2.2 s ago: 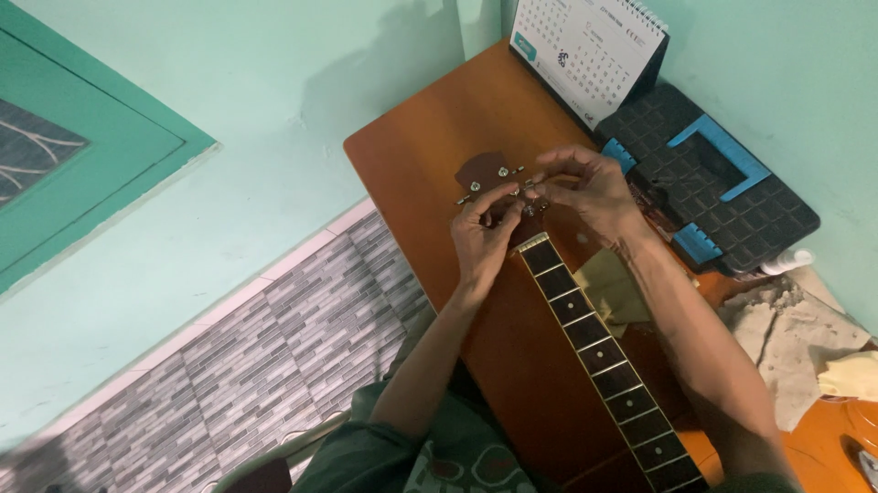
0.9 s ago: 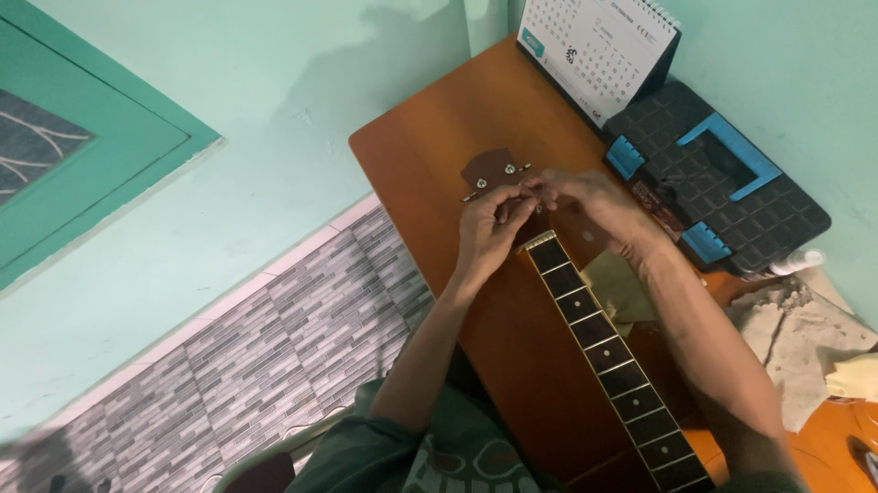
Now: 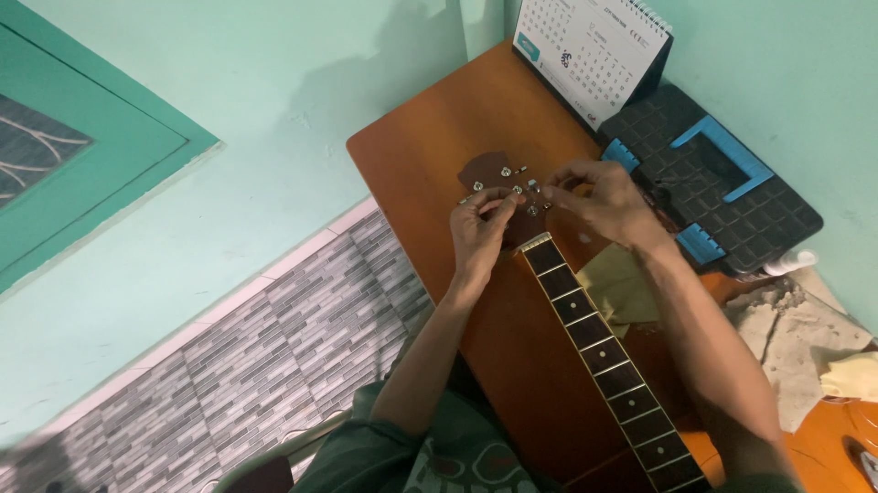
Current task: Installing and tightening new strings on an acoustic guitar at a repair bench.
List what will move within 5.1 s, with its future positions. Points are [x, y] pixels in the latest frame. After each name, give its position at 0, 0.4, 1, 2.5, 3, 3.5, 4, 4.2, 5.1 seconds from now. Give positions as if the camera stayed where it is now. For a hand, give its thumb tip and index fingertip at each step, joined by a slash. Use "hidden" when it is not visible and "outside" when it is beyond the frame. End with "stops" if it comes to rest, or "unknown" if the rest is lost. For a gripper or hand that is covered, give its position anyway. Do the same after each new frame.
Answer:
left hand: [515, 195]/[520, 194] [525, 197]/[528, 191] [535, 206]/[525, 195] [535, 207]/[527, 196] [536, 206]/[530, 195] [534, 205]/[527, 196] [536, 200]/[528, 192] [539, 206]/[531, 194] [538, 214]/[525, 170]
right hand: [541, 193]/[545, 185] [560, 178]/[563, 171] [552, 204]/[569, 209] [544, 196]/[551, 189] [544, 190]/[544, 184] [553, 183]/[549, 165] [538, 204]/[540, 182] [539, 194]/[537, 175] [553, 194]/[534, 175]

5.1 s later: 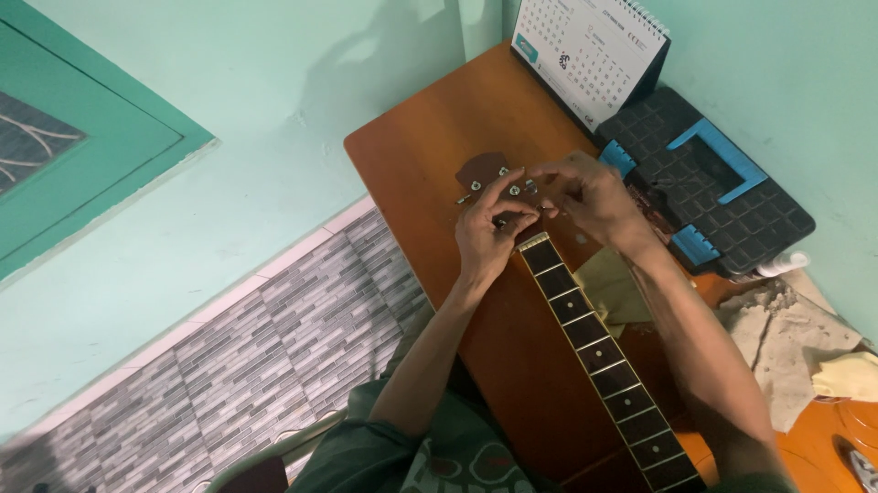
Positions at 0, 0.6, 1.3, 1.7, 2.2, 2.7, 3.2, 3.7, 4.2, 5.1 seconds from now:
left hand: [536, 215]/[524, 171] [538, 209]/[516, 169] [538, 210]/[534, 186] [529, 192]/[516, 165] [516, 188]/[496, 167] [518, 194]/[519, 184] [530, 195]/[523, 187] [533, 200]/[532, 193] [536, 202]/[538, 192] [531, 195]/[534, 171]
right hand: [550, 195]/[533, 176] [548, 194]/[542, 188] [537, 198]/[532, 181] [534, 189]/[535, 181] [536, 186]/[533, 179] [539, 186]/[543, 184] [555, 193]/[558, 189] [542, 202]/[541, 197] [549, 187]/[544, 181] [560, 204]/[555, 187]

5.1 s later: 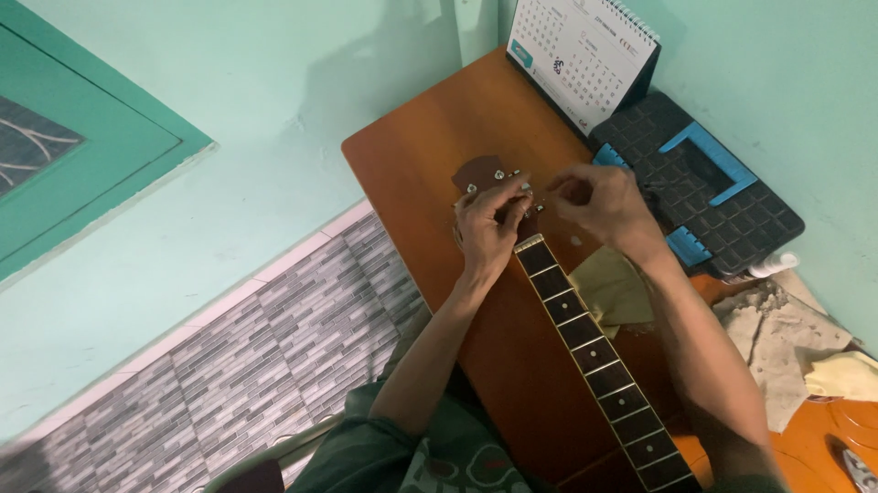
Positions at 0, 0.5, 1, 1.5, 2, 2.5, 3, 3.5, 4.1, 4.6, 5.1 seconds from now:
left hand: [525, 197]/[528, 173] [523, 199]/[513, 173] [523, 200]/[523, 177] [526, 198]/[522, 184] [522, 199]/[511, 177] [521, 199]/[510, 180] [523, 203]/[512, 181] [527, 202]/[526, 177] [523, 202]/[516, 175] stops
right hand: [554, 206]/[549, 188] [550, 208]/[543, 200] [537, 202]/[528, 196] [533, 198]/[531, 190] [545, 195]/[545, 187] [541, 209]/[538, 199] [534, 211]/[533, 201] [543, 183]/[536, 179] [555, 181]/[549, 181] [567, 188]/[561, 171] [521, 205]/[529, 191]

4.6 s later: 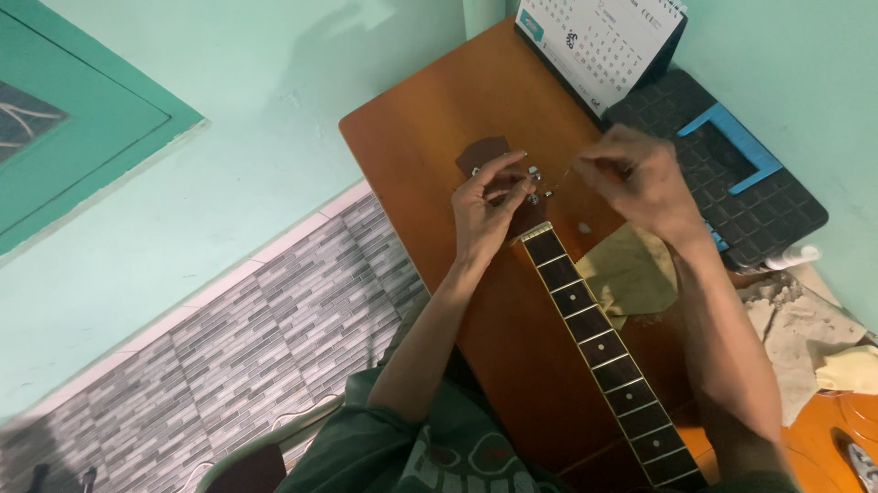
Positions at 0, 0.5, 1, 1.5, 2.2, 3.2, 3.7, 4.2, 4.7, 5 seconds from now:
thin metal guitar string: [561, 179] [535, 185] [528, 181] [530, 187] [527, 181] [526, 186] [524, 194] [525, 193] [527, 186] [526, 183]
left hand: [526, 183]/[524, 154] [524, 183]/[522, 161] [505, 190]/[523, 189] [531, 197]/[525, 174] [516, 184]/[517, 170] [509, 182]/[500, 168] [512, 181]/[493, 185] [519, 184]/[508, 197] [517, 191]/[514, 209] [518, 190]/[523, 179]
right hand: [579, 173]/[574, 154] [530, 190]/[538, 176] [531, 180]/[525, 172] [527, 189]/[519, 183] [532, 184]/[535, 167] [538, 187]/[535, 186] [532, 206]/[534, 207] [527, 201]/[526, 201] [524, 185]/[527, 182] [520, 187]/[522, 180]

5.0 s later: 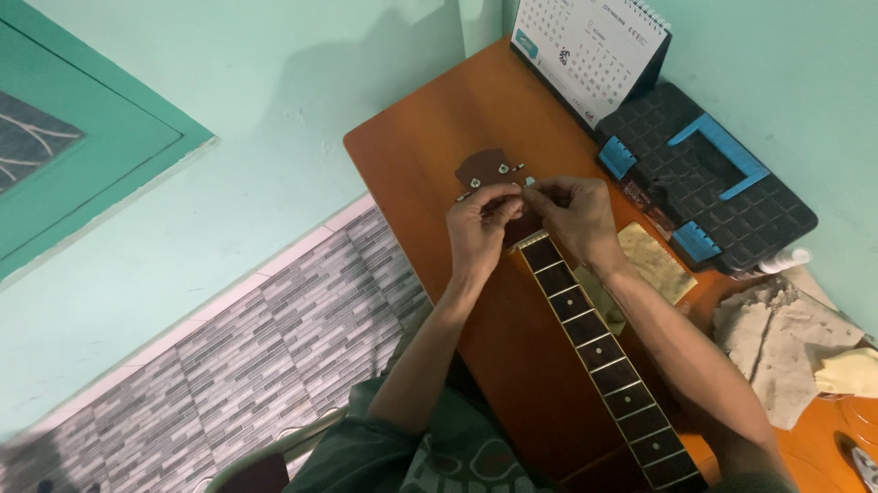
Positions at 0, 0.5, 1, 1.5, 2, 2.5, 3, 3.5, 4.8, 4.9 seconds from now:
right hand: [518, 197]/[520, 191] [521, 200]/[519, 193] [517, 188]/[520, 187] [543, 182]/[545, 192] [553, 189]/[545, 194] [542, 187]/[544, 180] [531, 203]/[531, 199] [532, 193]/[529, 169] [531, 208]/[528, 196] [530, 206]/[535, 195]

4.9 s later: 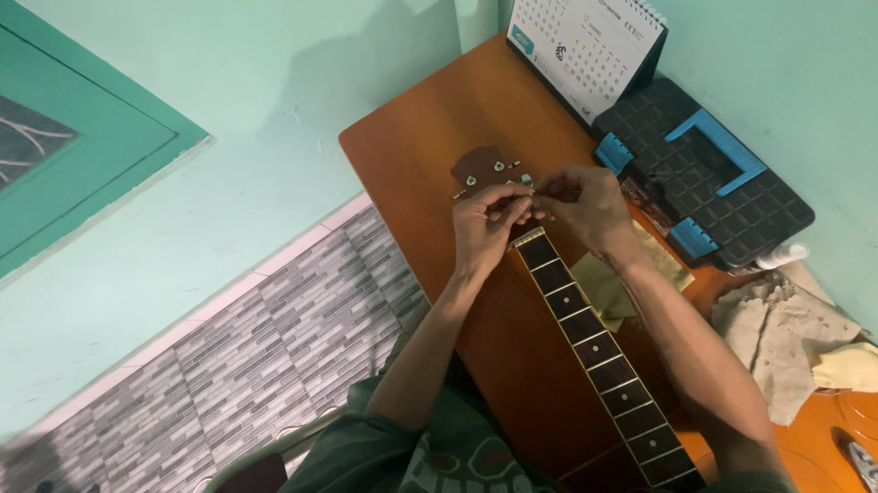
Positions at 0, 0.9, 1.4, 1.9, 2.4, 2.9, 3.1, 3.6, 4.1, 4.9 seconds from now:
left hand: [528, 198]/[530, 191] [531, 209]/[508, 189] [518, 190]/[501, 183] [519, 192]/[503, 185] [526, 195]/[513, 190] [518, 192]/[507, 192] [513, 192]/[507, 192] [518, 193]/[520, 195] [514, 187]/[509, 193] [516, 186]/[507, 194]
right hand: [526, 203]/[531, 192] [532, 192]/[520, 193] [556, 178]/[556, 178] [545, 187]/[553, 182] [534, 191]/[523, 178] [535, 200]/[534, 191] [524, 203]/[523, 197] [534, 191]/[537, 178] [524, 187]/[528, 180] [536, 175]/[541, 167]

